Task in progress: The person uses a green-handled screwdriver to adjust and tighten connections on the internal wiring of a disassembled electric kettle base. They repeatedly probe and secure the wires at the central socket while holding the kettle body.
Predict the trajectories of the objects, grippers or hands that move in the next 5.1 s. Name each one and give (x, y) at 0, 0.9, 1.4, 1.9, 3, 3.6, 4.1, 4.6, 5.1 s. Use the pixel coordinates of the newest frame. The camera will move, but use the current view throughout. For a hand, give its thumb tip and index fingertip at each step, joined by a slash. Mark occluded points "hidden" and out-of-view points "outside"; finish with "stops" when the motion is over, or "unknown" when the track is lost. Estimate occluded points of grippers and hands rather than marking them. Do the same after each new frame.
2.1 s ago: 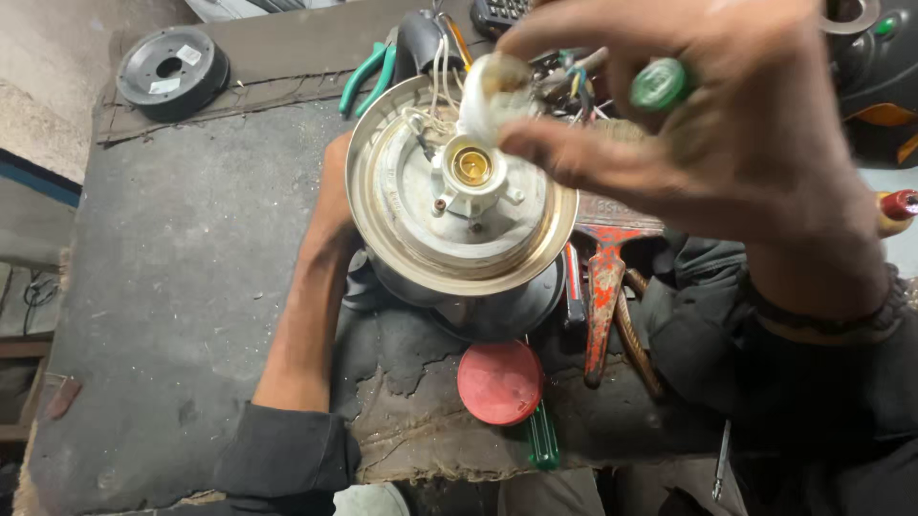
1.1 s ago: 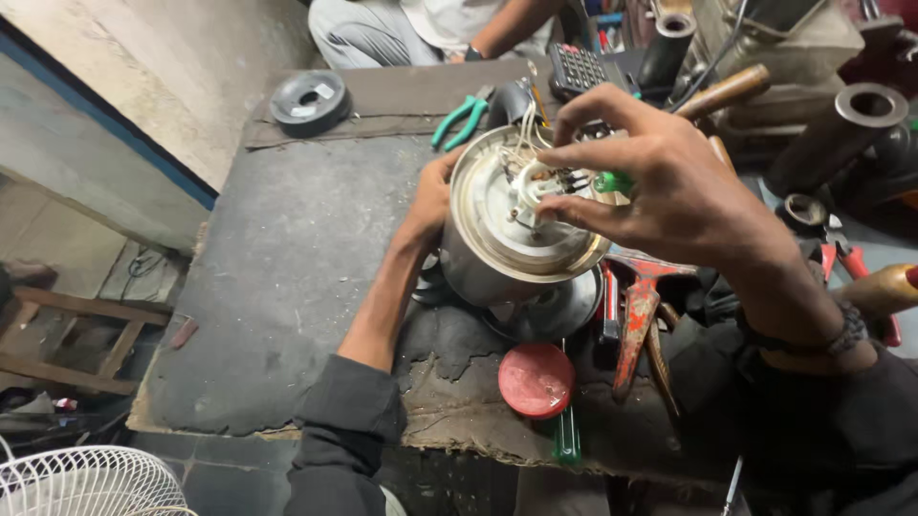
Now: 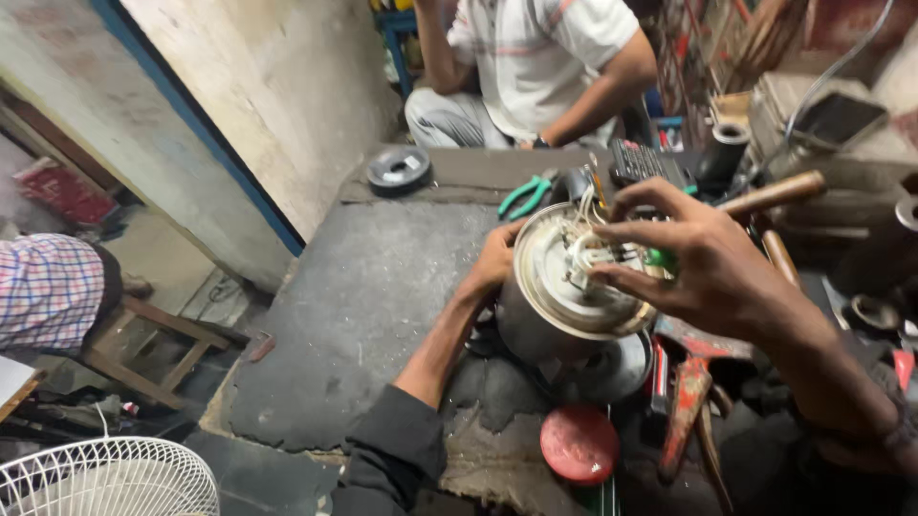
white round kettle connector: (595, 258) (596, 251) (630, 211) (594, 259) (591, 252) (597, 262) (588, 258) stops
green-handled screwdriver: (658, 258) (665, 250) (736, 223) (658, 254) (650, 256) (652, 267) (643, 262) stops
left hand: (556, 250)/(560, 216) (549, 249)/(554, 220) (544, 248)/(548, 220) (541, 240)/(543, 215) (543, 251)/(545, 225) (539, 237)/(542, 215) (534, 239)/(538, 219) stops
right hand: (599, 281)/(590, 237) (602, 286)/(597, 232) (608, 246)/(616, 185) (608, 290)/(598, 239) (591, 279)/(579, 226) (612, 290)/(594, 242) (601, 287)/(582, 239) (594, 289)/(579, 236) (592, 285)/(581, 235)

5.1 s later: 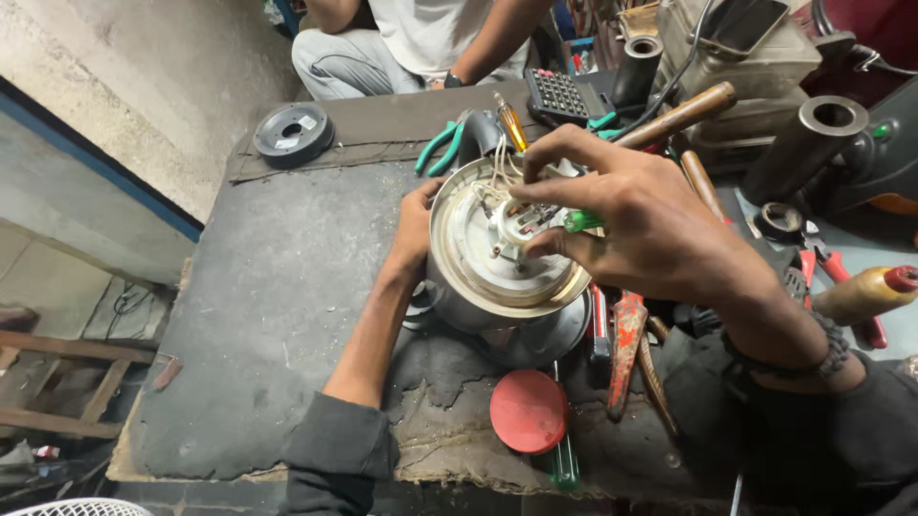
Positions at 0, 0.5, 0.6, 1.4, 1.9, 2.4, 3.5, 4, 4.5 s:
right hand: (536, 252)/(516, 198) (545, 251)/(520, 196) (542, 242)/(518, 190) (548, 254)/(523, 202) (549, 253)/(525, 202) (554, 259)/(533, 207) (548, 254)/(522, 204) (544, 261)/(518, 206) (532, 259)/(509, 201)

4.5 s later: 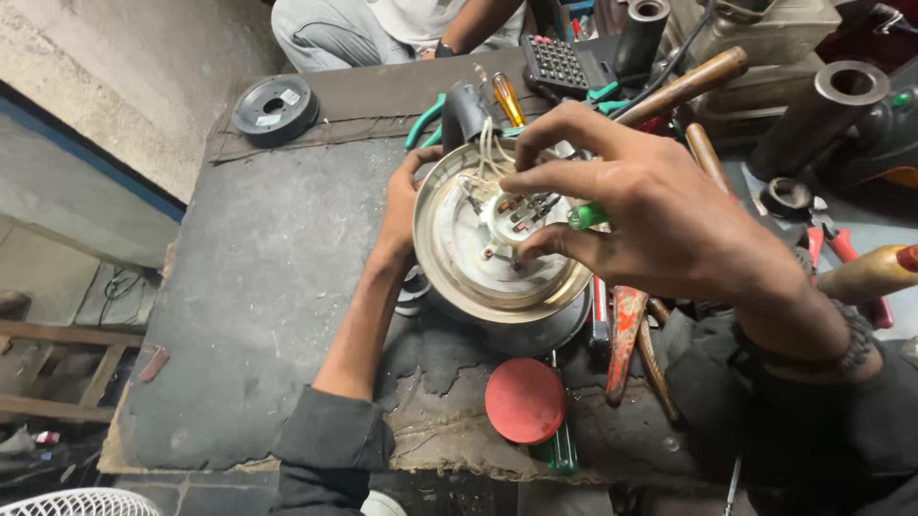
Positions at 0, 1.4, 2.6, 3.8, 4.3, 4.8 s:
steel electric kettle body: (503, 234) (493, 240) (487, 243) (489, 224) (491, 225) (474, 225)
white round kettle connector: (516, 216) (516, 216) (512, 218) (577, 132) hidden hidden
green-handled screwdriver: (587, 216) (572, 224) (567, 228) (638, 97) (847, 13) (645, 118)
left hand: (460, 179)/(448, 152) (458, 179)/(455, 158) (458, 179)/(456, 165) (449, 175)/(448, 159) (447, 175)/(448, 160) (425, 195)/(432, 174)
right hand: (534, 252)/(509, 189) (533, 255)/(515, 189) (530, 258)/(515, 194) (588, 128)/(612, 78) outside (615, 125)/(621, 106)

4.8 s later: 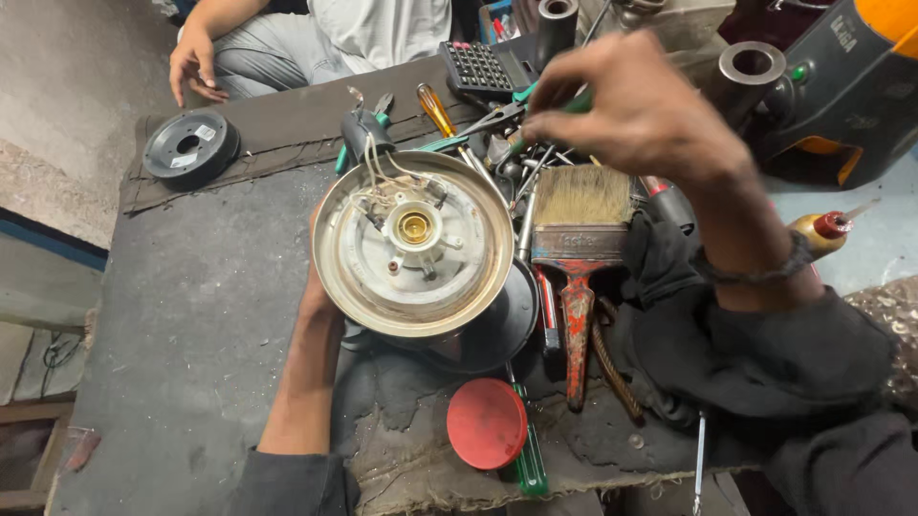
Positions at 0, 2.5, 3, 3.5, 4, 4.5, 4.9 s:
steel electric kettle body: (413, 245) (449, 242) (426, 243) (418, 249) (406, 251) (389, 256) (385, 253)
green-handled screwdriver: (559, 118) (539, 181) stops
black power cord: (594, 29) (594, 29) (594, 29) (622, 58) (569, 48) (583, 58) (579, 48)
left hand: (355, 221)/(361, 197) (386, 202)/(379, 186) (369, 204)/(371, 187) (368, 205)/(370, 188) (366, 232)/(346, 190) (362, 232)/(344, 192) (359, 229)/(342, 188)

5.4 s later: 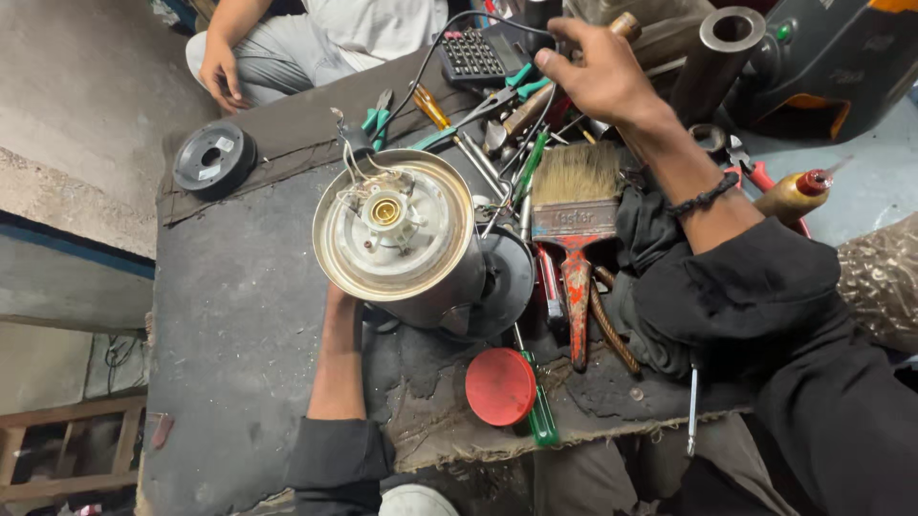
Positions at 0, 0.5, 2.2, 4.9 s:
steel electric kettle body: (399, 236) (400, 237) (401, 247) (449, 246)
left hand: (373, 215)/(359, 183) (365, 218)/(357, 186) (364, 210)/(339, 184) (380, 204)/(370, 181)
right hand: (519, 44)/outside outside outside (607, 47)/(607, 54)

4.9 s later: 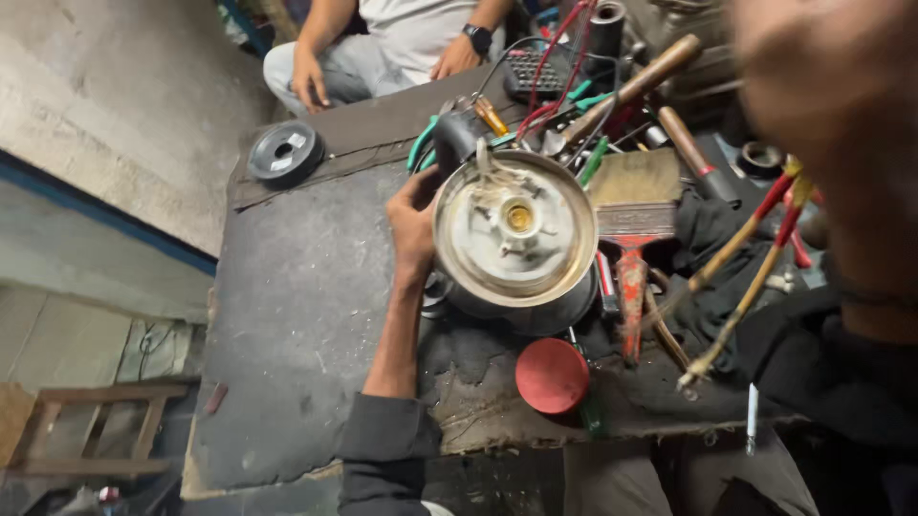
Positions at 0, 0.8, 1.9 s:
red test leads with probes: (782, 208) hidden (779, 249)

